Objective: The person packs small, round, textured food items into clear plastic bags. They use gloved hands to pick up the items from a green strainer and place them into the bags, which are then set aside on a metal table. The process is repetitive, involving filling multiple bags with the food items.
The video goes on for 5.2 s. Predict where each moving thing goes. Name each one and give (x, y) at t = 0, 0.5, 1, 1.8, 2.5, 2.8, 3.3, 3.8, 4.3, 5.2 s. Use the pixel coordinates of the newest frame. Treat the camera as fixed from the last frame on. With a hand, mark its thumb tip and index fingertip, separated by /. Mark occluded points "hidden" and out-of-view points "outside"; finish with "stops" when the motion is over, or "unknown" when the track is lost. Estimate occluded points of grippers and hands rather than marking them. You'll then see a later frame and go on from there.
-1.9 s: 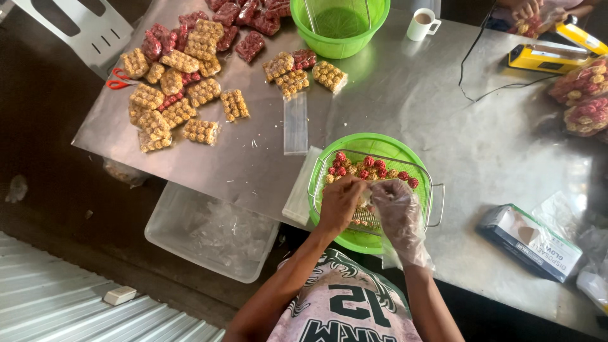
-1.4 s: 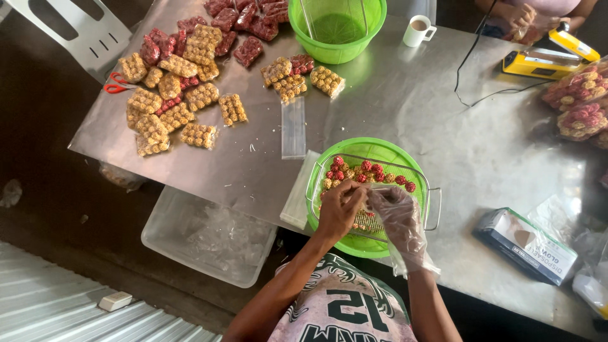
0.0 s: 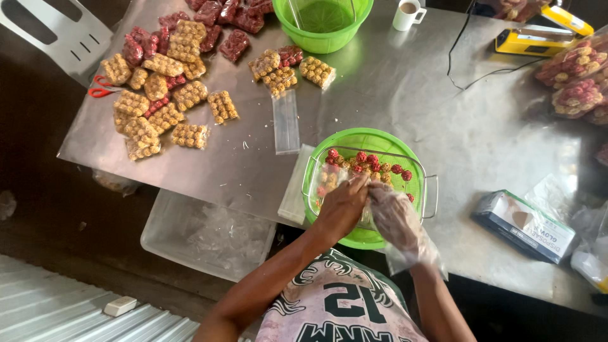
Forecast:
clear plastic bag for mixed snack balls: (366, 193) (359, 193) (329, 182) (344, 189) (328, 195) (320, 187) (333, 193) (343, 192) stops
left hand: (357, 198)/(363, 184) (384, 244)/(399, 222) (308, 208)/(312, 171) (337, 208)/(340, 176) (328, 225)/(344, 194) (303, 209)/(307, 172) (319, 197)/(318, 166) (336, 199)/(333, 171) (346, 201)/(342, 170) (337, 208)/(335, 177)
right hand: (376, 205)/(370, 197) (351, 179)/(342, 175) (366, 180)/(373, 166) (385, 174)/(391, 169) (308, 206)/(304, 188) (341, 178)/(335, 178) (334, 207)/(341, 188) (354, 207)/(355, 197) (371, 180)/(372, 175) (369, 186)/(367, 176)

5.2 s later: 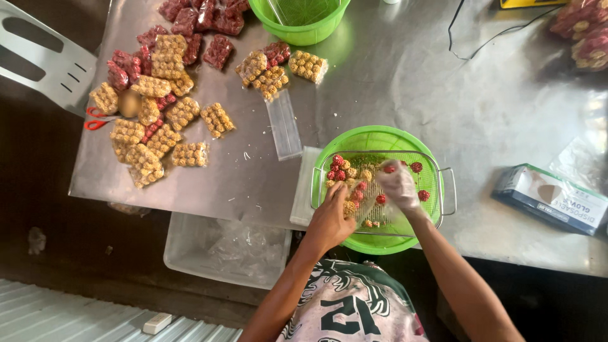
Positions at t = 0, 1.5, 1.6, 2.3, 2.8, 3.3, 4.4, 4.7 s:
clear plastic bag for mixed snack balls: (353, 202) (344, 210) (344, 209) (311, 216) (332, 221) (329, 223) (314, 216) (318, 220)
left hand: (348, 217)/(342, 184) (336, 226)/(328, 189) (339, 224)/(329, 188) (304, 256)/(301, 209) (319, 246)/(322, 206) (320, 244)/(321, 204) (306, 237)/(296, 201) (313, 238)/(305, 202)
right hand: (382, 182)/(378, 172) (381, 175)/(376, 172) (378, 179)/(373, 177) (330, 187)/(329, 159) (333, 188)/(331, 160) (344, 188)/(337, 181) (326, 212)/(323, 195) (337, 208)/(331, 197)

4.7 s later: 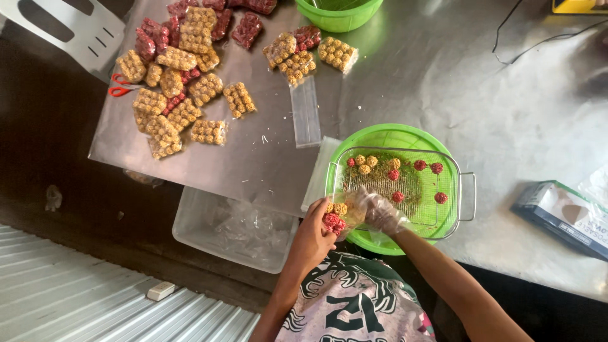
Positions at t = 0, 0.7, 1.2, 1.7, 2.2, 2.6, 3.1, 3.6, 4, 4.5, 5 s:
clear plastic bag for mixed snack balls: (339, 216) (346, 218) (346, 220) (346, 218) (337, 231) (378, 198) (366, 179) (362, 187) (360, 181) (365, 185) (365, 189)
red snack ball: (441, 198) (441, 198) (441, 198) (441, 198) (441, 198) (441, 198) (441, 198) (441, 198) (441, 198) (432, 174) (424, 153)
red snack ball: (436, 168) (436, 168) (436, 168) (436, 168) (436, 168) (436, 168) (436, 168) (436, 168) (436, 168) (431, 169) (421, 153)
red snack ball: (420, 165) (420, 165) (420, 165) (420, 165) (420, 165) (420, 165) (420, 165) (420, 165) (420, 165) (420, 165) (416, 149)
left hand: (332, 233)/(328, 196) (346, 233)/(337, 196) (341, 237)/(336, 199) (338, 232)/(329, 196) (324, 256)/(322, 211) (363, 224)/(369, 179) (355, 199)/(357, 162) (351, 202)/(354, 166) (358, 194)/(358, 156) (354, 198)/(361, 160) (356, 200)/(359, 164)
right hand: (354, 205)/(348, 193) (365, 173)/(365, 166) (366, 174)/(361, 170) (362, 196)/(354, 182) (350, 206)/(350, 201) (437, 180)/(444, 162) (391, 187)/(396, 173) (404, 168)/(404, 157) (391, 175)/(392, 169) (421, 182)/(433, 170) (406, 155)/(410, 151)

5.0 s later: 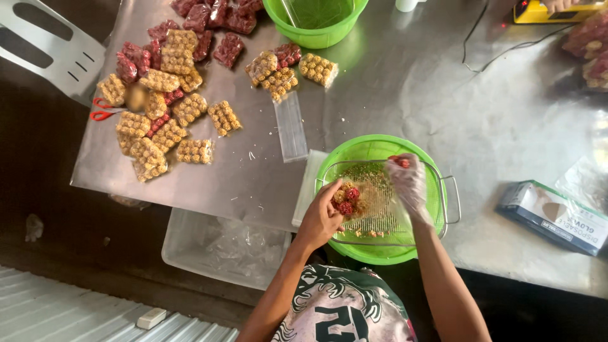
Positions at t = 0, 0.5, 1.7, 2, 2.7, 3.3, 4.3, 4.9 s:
clear plastic bag for mixed snack balls: (351, 199) (388, 194) outside outside stops
green plastic basin: (381, 199) (381, 199) (381, 199) (369, 197) (371, 193) (383, 193) (375, 181) (375, 181)
rectangular wire strainer: (385, 202) (385, 202) (385, 202) (385, 202) (376, 194) (385, 199) (378, 183) (378, 183)
clear packet of golden snack balls: (194, 151) (194, 151) (194, 151) (194, 151) (194, 151) (194, 151) (188, 150) (309, 169)
left hand: (341, 214)/(341, 178) (389, 201)/(396, 167) unknown
right hand: (387, 165)/(390, 161) (402, 216)/(409, 196) outside outside (517, 192)/(512, 190) (460, 194)/(440, 201) unknown

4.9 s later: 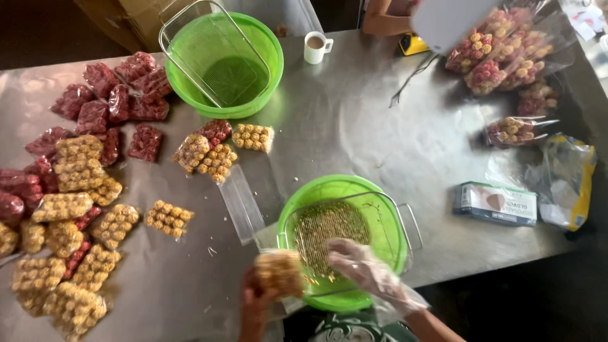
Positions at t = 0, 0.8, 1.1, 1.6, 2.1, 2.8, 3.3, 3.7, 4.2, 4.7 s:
clear packet of golden snack balls: (279, 274) (409, 311) (413, 322) outside outside outside (423, 336) outside (376, 315) (366, 291)
left hand: (274, 286)/(259, 263) (367, 271)/(366, 268) (371, 274)/(369, 271) (384, 297)/(382, 295) (380, 296)/(380, 296) (370, 292)/(367, 285) outside (347, 293)/(346, 288) (327, 256)/(330, 257) (357, 262)/(357, 252)
right hand: (346, 254)/(333, 244) (386, 262)/(381, 263) (389, 279)/(381, 271) (398, 298)/(394, 291) (398, 286)/(398, 295) (408, 295)/(406, 291) (408, 281)/(402, 279) (371, 284)/(368, 284) (385, 299)/(382, 284) (383, 292)/(383, 295)

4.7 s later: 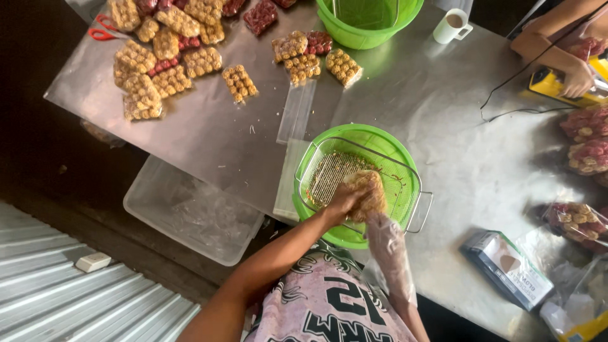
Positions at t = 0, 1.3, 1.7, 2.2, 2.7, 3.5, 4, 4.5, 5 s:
clear packet of golden snack balls: (366, 195) (366, 202) (359, 203) (351, 201) (373, 188) (242, 173) hidden hidden hidden
clear packet of red snack balls: hidden hidden hidden hidden hidden outside outside outside (279, 7)
left hand: (370, 183)/(373, 182) (360, 189)/(362, 195) (358, 192)/(354, 193) (350, 184)/(345, 184) (346, 177)/(344, 201) (240, 179)/(229, 178) (186, 142)/(169, 140) (200, 100)/(185, 98) (201, 96)/(185, 95)
right hand: (373, 221)/(370, 225) (357, 226)/(355, 224) (349, 232)/(350, 232) (347, 233)/(346, 230) (393, 186)/(389, 198) (331, 181)/(331, 187) (302, 148)/(307, 148) (263, 4)/outside outside

